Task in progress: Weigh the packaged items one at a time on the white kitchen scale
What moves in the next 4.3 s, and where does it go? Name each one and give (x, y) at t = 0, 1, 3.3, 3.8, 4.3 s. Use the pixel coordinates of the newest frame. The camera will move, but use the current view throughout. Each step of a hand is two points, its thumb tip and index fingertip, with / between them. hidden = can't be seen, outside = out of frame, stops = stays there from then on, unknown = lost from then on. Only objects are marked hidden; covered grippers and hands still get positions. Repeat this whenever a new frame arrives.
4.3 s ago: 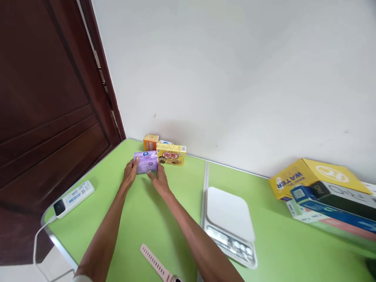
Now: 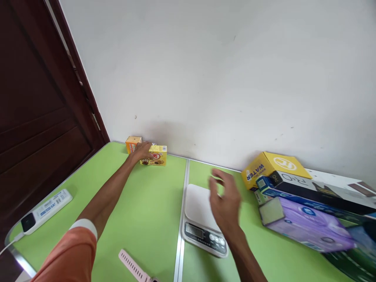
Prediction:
yellow snack box with red logo: (154, 155) (138, 186) (281, 237) (323, 254) (322, 256)
left hand: (153, 159)/(153, 148) (131, 181)/(122, 174) (299, 281)/(265, 222) outside/(289, 226) (162, 162)/(149, 149)
right hand: (211, 180)/(211, 171) (149, 196)/(156, 181) outside/(351, 272) outside (243, 237)/(250, 222)

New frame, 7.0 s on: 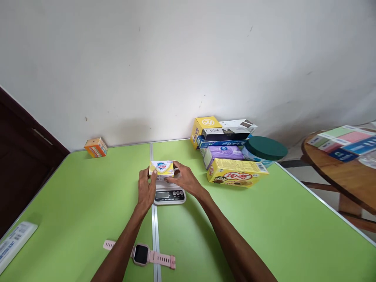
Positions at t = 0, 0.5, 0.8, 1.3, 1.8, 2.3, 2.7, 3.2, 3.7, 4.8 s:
white and yellow soap pack: (162, 170) (162, 172) (162, 172) (162, 171) (161, 170) (203, 185) (240, 192) (246, 189) stops
orange wrapped pack: (96, 147) (96, 147) (96, 147) (96, 147) (96, 147) (96, 147) (96, 147) (96, 147) (96, 147) (99, 158)
left hand: (155, 169)/(155, 168) (145, 169)/(152, 163) (144, 169)/(154, 164) (152, 168)/(149, 159) (158, 179)/(155, 162) (195, 194)/(193, 173) (228, 201)/(225, 178) (238, 201)/(231, 178) (152, 165)/(144, 157) (102, 166)/(99, 165)
right hand: (166, 179)/(165, 166) (189, 168)/(185, 161) (186, 169)/(183, 161) (166, 175)/(174, 158) (165, 182)/(168, 167) (209, 197)/(206, 176) (246, 204)/(238, 183) (251, 200)/(254, 183) unknown

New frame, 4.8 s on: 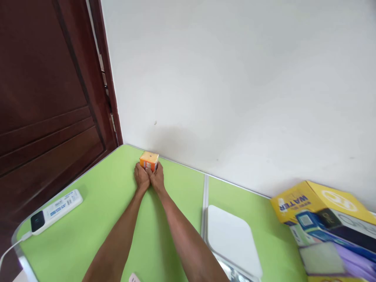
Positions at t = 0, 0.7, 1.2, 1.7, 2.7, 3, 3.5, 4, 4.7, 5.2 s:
orange wrapped pack: (149, 161) (218, 228) (243, 233) (243, 235) (243, 235) (244, 232) outside outside outside outside
left hand: (146, 169)/(144, 166) (211, 246)/(198, 224) (228, 252)/(221, 233) (189, 203)/(187, 202) (230, 245)/(214, 191) (244, 254)/(237, 222) unknown
right hand: (146, 167)/(151, 160) (218, 246)/(227, 223) (244, 251)/(248, 228) (291, 267)/(272, 245) (266, 257)/(285, 235) (254, 257)/(256, 225) unknown

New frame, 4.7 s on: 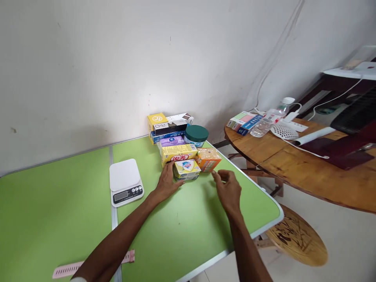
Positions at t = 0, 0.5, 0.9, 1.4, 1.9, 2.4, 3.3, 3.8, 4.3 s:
white and yellow soap pack: (187, 170) (183, 173) (139, 167) (124, 169) (127, 169) (127, 169) (130, 168) (72, 180) (56, 181)
left hand: (184, 182)/(176, 161) (179, 184)/(176, 168) (133, 179)/(130, 166) (120, 182)/(117, 168) (98, 182)/(96, 181) (98, 183)/(96, 180) (124, 183)/(118, 172) (65, 191)/(65, 180) (67, 184)/(32, 183)
right hand: (209, 168)/(212, 168) (190, 173)/(190, 178) (141, 165)/(144, 168) (125, 167)/(129, 168) (146, 169)/(146, 168) (146, 168)/(146, 168) (131, 175)/(131, 163) (75, 185)/(76, 174) (60, 187)/(65, 170)

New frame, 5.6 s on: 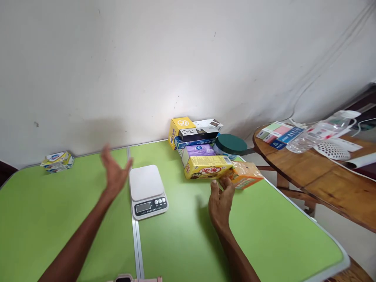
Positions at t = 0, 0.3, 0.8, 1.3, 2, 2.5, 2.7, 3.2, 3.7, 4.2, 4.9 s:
yellow snack box with red logo: (208, 167) (208, 165) (199, 166) (184, 157) (143, 175) (143, 175) (143, 175) (143, 175) (110, 161) (90, 159) (84, 155)
left hand: (132, 158)/(108, 144) (202, 175)/(189, 151) (190, 171)/(184, 164) (168, 165)/(165, 151) (113, 184)/(114, 174) (103, 186)/(111, 184) (104, 187)/(111, 185) (124, 193)/(109, 176) (106, 182)/(89, 165) (94, 171)/(73, 166) (98, 170)/(86, 161)
right hand: (215, 179)/(223, 175) (219, 175)/(225, 170) (216, 175)/(221, 168) (195, 170)/(193, 165) (171, 179)/(169, 170) (175, 177)/(174, 170) (177, 178)/(175, 171) (168, 175)/(168, 165) (117, 167)/(119, 156) (100, 164)/(103, 159) (93, 166)/(98, 155)

